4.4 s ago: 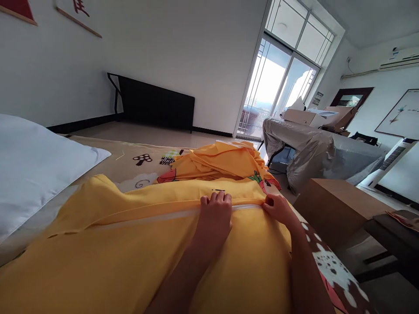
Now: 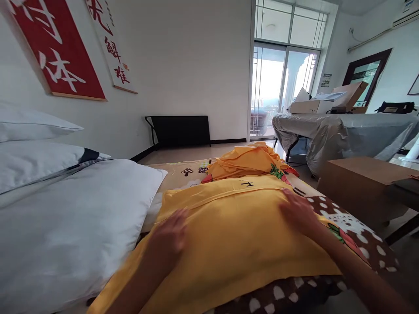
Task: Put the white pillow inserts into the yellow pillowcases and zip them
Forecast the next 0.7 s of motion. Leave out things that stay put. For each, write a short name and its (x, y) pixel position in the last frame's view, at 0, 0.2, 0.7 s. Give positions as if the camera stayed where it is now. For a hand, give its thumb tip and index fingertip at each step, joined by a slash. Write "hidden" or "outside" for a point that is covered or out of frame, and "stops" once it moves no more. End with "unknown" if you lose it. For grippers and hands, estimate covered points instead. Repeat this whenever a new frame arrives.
left hand: (185, 229)/(189, 214) (230, 206)/(229, 195) (147, 253)/(152, 242)
right hand: (282, 205)/(280, 192) (245, 205)/(241, 195) (303, 214)/(301, 208)

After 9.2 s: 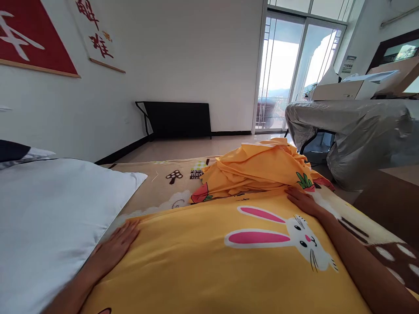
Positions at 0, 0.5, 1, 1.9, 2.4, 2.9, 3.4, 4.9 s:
pillow in yellow rabbit-print pillowcase: (219, 262) (219, 262) (219, 262) (230, 268) (232, 256) (231, 255) (233, 255) (230, 266)

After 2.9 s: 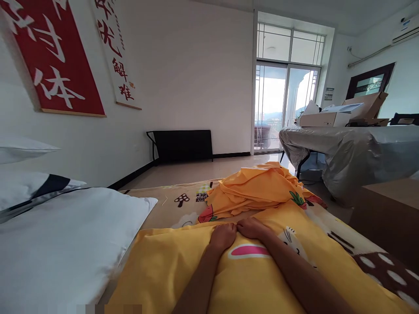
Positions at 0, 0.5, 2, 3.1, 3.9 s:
pillow in yellow rabbit-print pillowcase: (237, 275) (238, 275) (236, 284) outside outside
right hand: (239, 226)/(240, 231) (239, 226)/(239, 231) (287, 216)/(284, 216) (298, 244)/(292, 237) (273, 251)/(264, 238)

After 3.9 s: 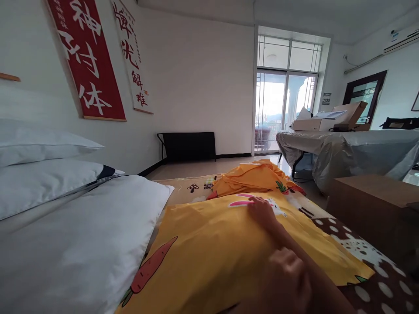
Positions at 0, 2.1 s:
pillow in yellow rabbit-print pillowcase: (232, 253) (237, 216)
left hand: (289, 256)/(295, 255) (229, 196)/(229, 202)

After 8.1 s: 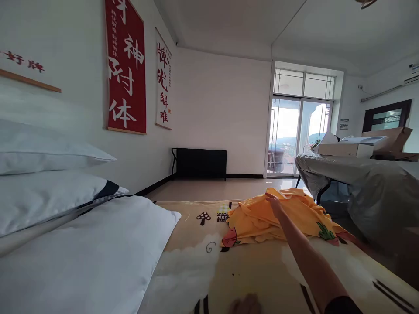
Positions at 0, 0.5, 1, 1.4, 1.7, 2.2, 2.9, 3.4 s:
empty yellow pillowcase: (275, 209) (261, 225) outside outside outside outside outside outside
right hand: (265, 195)/(263, 191) (283, 235)/(269, 218) (297, 279)/(288, 263) (312, 310)/(296, 283) outside outside outside (333, 276)/(326, 273)

